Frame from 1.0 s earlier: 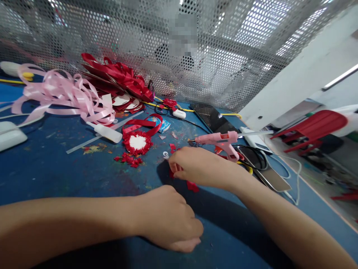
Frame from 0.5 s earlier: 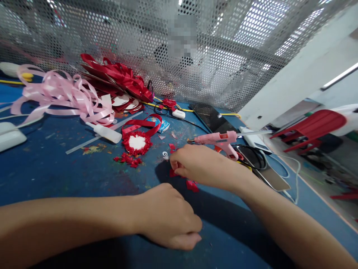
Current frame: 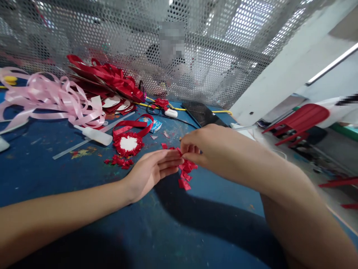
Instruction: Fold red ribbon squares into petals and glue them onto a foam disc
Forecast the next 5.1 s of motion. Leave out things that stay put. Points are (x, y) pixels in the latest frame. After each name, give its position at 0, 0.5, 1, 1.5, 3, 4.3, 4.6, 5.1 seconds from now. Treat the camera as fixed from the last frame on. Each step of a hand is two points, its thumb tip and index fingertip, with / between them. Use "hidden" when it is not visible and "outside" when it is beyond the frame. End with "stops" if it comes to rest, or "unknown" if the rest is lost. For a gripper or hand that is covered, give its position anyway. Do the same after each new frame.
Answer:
pink hot glue gun: (222, 132) (222, 132) (222, 132) (222, 132) (229, 142) (223, 171) stops
red ribbon petal: (180, 153) (181, 157) (176, 161) (174, 160) (169, 161) (173, 164) stops
left hand: (168, 150)/(179, 152) (174, 154)/(182, 154) (179, 161)/(173, 155) (177, 160)/(176, 155) (173, 160)/(159, 150) stops

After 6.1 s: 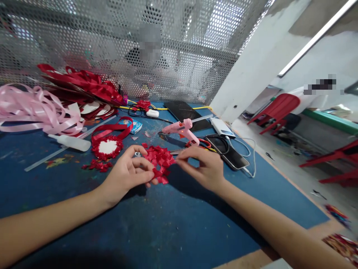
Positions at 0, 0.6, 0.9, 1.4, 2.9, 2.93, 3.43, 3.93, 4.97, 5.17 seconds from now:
red ribbon petal: (155, 175) (161, 179) (160, 181) (160, 180) (161, 179) (161, 179) (160, 180) (160, 180) (162, 178) (165, 179)
left hand: (156, 173)/(145, 154) (160, 179)/(152, 156) (161, 182)/(155, 158) (160, 179)/(154, 158) (157, 179)/(153, 163) (157, 179)/(154, 163) (156, 182)/(154, 168) (152, 181)/(155, 169) (150, 182)/(140, 194) unknown
right hand: (179, 158)/(181, 160) (166, 182)/(165, 184) (167, 183)/(164, 187) (165, 182)/(165, 187) (164, 182)/(173, 176) (165, 182)/(172, 176) (164, 183)/(171, 174) (162, 183)/(169, 174) (165, 178)/(171, 171) (166, 177)/(173, 169)

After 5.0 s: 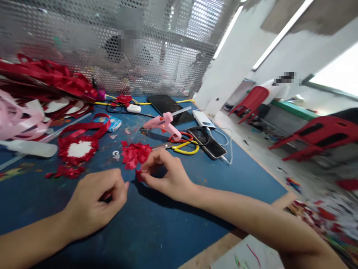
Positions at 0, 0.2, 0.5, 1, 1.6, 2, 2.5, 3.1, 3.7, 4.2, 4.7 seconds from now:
red ribbon petal: (139, 176) (143, 177) (144, 177) (84, 166) hidden hidden hidden hidden hidden hidden hidden
right hand: (143, 175)/(149, 167) (145, 175)/(151, 165) (146, 172)/(151, 165) (95, 165)/(89, 159) (135, 153)/(136, 156) (222, 146)/(223, 142) (238, 144)/(237, 142) (174, 182)/(161, 162) (147, 178)/(141, 175) (147, 174)/(139, 174) (146, 170)/(136, 171)

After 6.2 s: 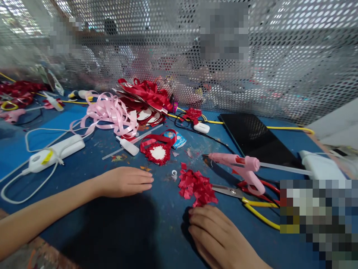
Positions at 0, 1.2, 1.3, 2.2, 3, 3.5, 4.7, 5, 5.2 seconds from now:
pink hot glue gun: (236, 164) (236, 164) (236, 164) (252, 189) (245, 208) (242, 205) (233, 162) stops
red ribbon petal: hidden hidden hidden (188, 177) (189, 176) (189, 175) (188, 176) (189, 177) (193, 185)
left hand: (137, 187)/(153, 190) (187, 166)/(183, 167) (189, 167)/(186, 170) (190, 173)/(180, 168) (189, 173)/(183, 170) (188, 173)/(181, 169) (186, 170)/(181, 167) (188, 173)/(180, 166) (191, 183)/(186, 172)
right hand: (199, 231)/(187, 231) (196, 238)/(189, 235) (212, 232)/(207, 230) (242, 189)/(248, 188) (229, 194)/(232, 196) (234, 196)/(230, 195) (237, 176)/(237, 169) (248, 180)/(250, 169) (260, 195)/(262, 195)

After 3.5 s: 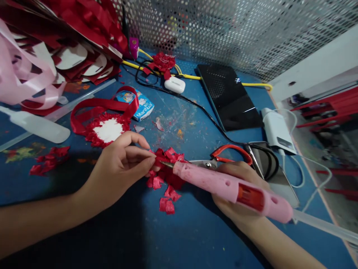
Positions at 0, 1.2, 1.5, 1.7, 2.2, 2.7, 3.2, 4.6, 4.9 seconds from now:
pink hot glue gun: (230, 191) (217, 128) (224, 130) stops
red ribbon petal: (158, 159) (156, 159) (158, 160) (164, 174) (170, 195) (168, 196) (168, 196) (171, 200) (169, 202)
left hand: (157, 157)/(147, 151) (154, 152)/(145, 148) (156, 157)/(145, 146) (161, 174)/(153, 157) (166, 198)/(173, 181) (165, 198)/(175, 186) (164, 199)/(173, 187) (162, 201)/(166, 194) (160, 198)/(166, 197)
right hand: (216, 173)/(212, 173) (218, 145)/(218, 136) (234, 150)/(240, 136) (257, 177)/(269, 182) (179, 213)/(173, 225) (179, 216)/(170, 222) (178, 209)/(172, 220) (179, 215)/(189, 230) (178, 214)/(181, 231)

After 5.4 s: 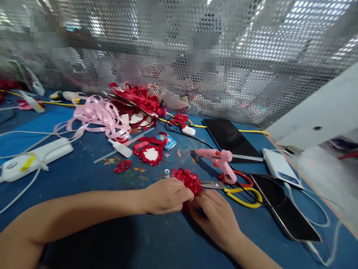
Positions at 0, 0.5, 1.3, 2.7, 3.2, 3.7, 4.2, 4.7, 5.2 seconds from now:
small white glue bottle: (122, 149) (122, 149) (122, 149) (122, 145) (125, 175) (130, 225) (218, 202) (223, 198) (224, 191)
tiny white bottle cap: hidden hidden hidden hidden hidden (126, 218) (136, 204) (145, 193) (145, 193)
red ribbon petal: (190, 200) hidden hidden (113, 183) stops
left hand: (182, 200)/(188, 200) (144, 177)/(150, 179) (129, 164)/(133, 161) (112, 147)/(111, 144) (98, 138)/(97, 149) (122, 208)/(94, 222) (148, 196)/(147, 196) (154, 161)/(151, 143) (149, 146)/(145, 158)
right hand: (193, 200)/(193, 207) (196, 201)/(192, 203) (192, 196)/(189, 199) (127, 156)/(123, 148) (107, 146)/(112, 143) (132, 225)/(136, 219) (206, 204)/(211, 205) (218, 204)/(219, 189) (216, 198)/(219, 183)

